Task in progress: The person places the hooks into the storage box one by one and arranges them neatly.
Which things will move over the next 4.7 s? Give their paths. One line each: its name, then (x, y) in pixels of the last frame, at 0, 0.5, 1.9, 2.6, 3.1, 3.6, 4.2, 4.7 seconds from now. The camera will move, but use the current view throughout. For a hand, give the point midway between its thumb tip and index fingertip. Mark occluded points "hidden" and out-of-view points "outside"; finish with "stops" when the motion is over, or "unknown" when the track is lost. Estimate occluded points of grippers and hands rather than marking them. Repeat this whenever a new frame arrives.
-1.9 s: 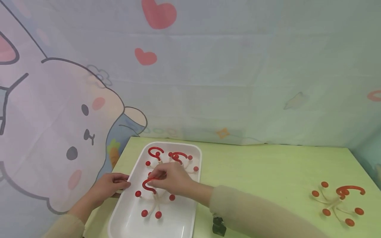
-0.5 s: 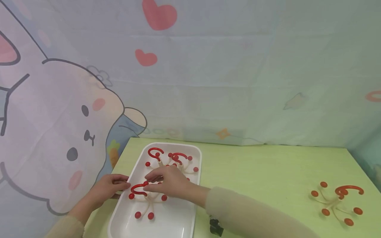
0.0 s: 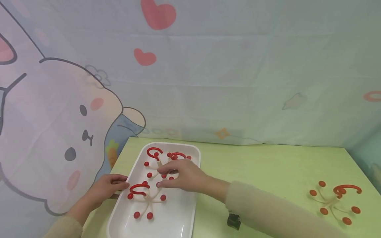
right hand: (160, 175) (182, 167) (255, 165) (290, 165) (310, 167) (322, 171) (331, 178) (336, 180)

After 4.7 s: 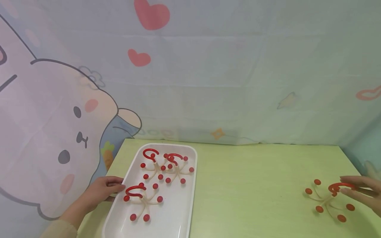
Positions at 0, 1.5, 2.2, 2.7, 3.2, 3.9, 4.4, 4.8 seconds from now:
red and cream multi-prong hook: (330, 198) (306, 188) (266, 181) (237, 179) (207, 183) (177, 190) (171, 194) (171, 196)
right hand: (330, 178) (308, 169) (268, 162) (237, 160) (205, 163) (173, 171) (166, 176) (164, 179)

